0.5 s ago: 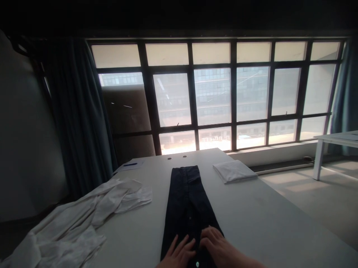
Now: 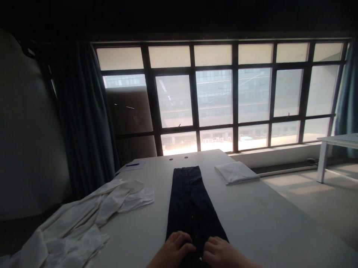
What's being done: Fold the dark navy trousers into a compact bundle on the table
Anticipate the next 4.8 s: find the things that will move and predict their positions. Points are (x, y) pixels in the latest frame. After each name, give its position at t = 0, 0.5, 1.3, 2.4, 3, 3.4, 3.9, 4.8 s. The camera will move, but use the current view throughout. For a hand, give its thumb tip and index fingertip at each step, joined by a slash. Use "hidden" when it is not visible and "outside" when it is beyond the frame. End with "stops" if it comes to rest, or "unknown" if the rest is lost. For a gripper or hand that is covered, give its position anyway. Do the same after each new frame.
dark navy trousers: (193, 214) (193, 213) (195, 222) (195, 221) (201, 202) (201, 202) (202, 201) (199, 206)
left hand: (190, 266)/(196, 252) (177, 237)/(182, 234) (164, 233)/(168, 228) (174, 227)/(171, 232) (187, 252)/(193, 239) outside/(202, 251) outside/(202, 255) (173, 236)/(179, 232)
right hand: (206, 262)/(203, 259) outside/(202, 234) (229, 235)/(227, 233) (203, 263)/(202, 259) (212, 245)/(201, 237) (211, 254)/(195, 244) (209, 265)/(195, 246) (202, 267)/(194, 267)

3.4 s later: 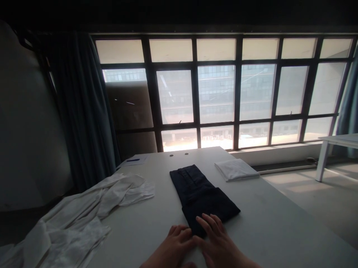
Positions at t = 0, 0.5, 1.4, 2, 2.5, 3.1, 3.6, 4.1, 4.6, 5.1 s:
dark navy trousers: (201, 197) (202, 196) (198, 201) (189, 199) (188, 198) (188, 199) (188, 198) (188, 202) (196, 191) (196, 192)
left hand: outside/(201, 244) (192, 260)/(201, 248) (173, 229)/(179, 225) (196, 256)/(205, 238) (195, 245)/(196, 245) (191, 246)/(194, 249) (197, 256)/(205, 248) (153, 207)/(153, 206) (174, 221)/(174, 220) (172, 215)/(173, 219)
right hand: (210, 247)/(195, 238) (208, 257)/(195, 239) (201, 260)/(193, 259) (213, 229)/(204, 212) (212, 243)/(199, 218) (206, 239)/(201, 213) (207, 244)/(197, 222) (205, 251)/(199, 240) (222, 209)/(225, 211) (222, 208)/(223, 212)

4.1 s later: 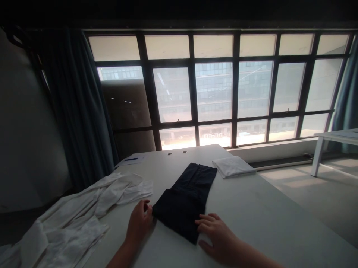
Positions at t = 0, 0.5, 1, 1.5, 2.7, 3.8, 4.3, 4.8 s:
dark navy trousers: (186, 199) (193, 189) (193, 189) (193, 190) (199, 211) (198, 206) (198, 203) (192, 199)
left hand: (151, 205)/(152, 204) (172, 217)/(172, 217) (170, 212)/(171, 216) (169, 210)/(170, 215) (178, 231)/(179, 211) (189, 254)/(198, 225) (169, 236)/(183, 222) (167, 210)/(169, 209)
right hand: (202, 245)/(196, 235) (219, 205)/(222, 207) (219, 204)/(220, 208) (220, 208)/(219, 205) (220, 205)/(216, 201) (207, 235)/(201, 219) (208, 238)/(202, 231) (220, 213)/(220, 211)

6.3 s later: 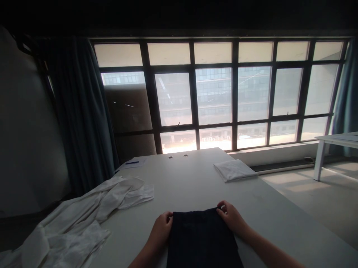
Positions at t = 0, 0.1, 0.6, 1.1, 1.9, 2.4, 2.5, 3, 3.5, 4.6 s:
left hand: (175, 215)/(176, 217) (175, 215)/(176, 218) (169, 219)/(170, 220) (171, 218)/(174, 219) unknown
right hand: (218, 209)/(218, 208) (218, 209)/(217, 208) (220, 211)/(218, 213) (218, 214)/(217, 213) (221, 213)/(217, 212) (220, 214)/(216, 212) (220, 211)/(217, 210) (221, 211)/(218, 211) (219, 216)/(216, 211) (207, 228)/(203, 211)

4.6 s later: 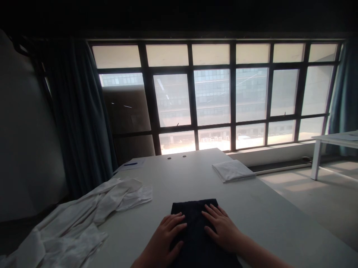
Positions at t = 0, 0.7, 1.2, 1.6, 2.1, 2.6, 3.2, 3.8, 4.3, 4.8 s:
dark navy trousers: (199, 234) (199, 234) (199, 233) (200, 233) (202, 229) (191, 214) (188, 215) (198, 224) (197, 220) (194, 215)
left hand: (184, 244)/(190, 226) outside/(202, 237) (190, 263)/(200, 240) (202, 258)/(205, 255) (192, 254)/(197, 244) (174, 218)/(177, 220) (168, 215)/(170, 210) (174, 229)/(176, 215) (193, 256)/(200, 245) (182, 233)/(188, 228)
right hand: (205, 229)/(201, 212) (205, 248)/(197, 236) (202, 231)/(198, 214) (204, 225)/(202, 210) (205, 223)/(203, 211) (213, 217)/(205, 214) (214, 208)/(215, 208) (217, 211)/(215, 205) (211, 252)/(202, 226) (211, 234)/(205, 228)

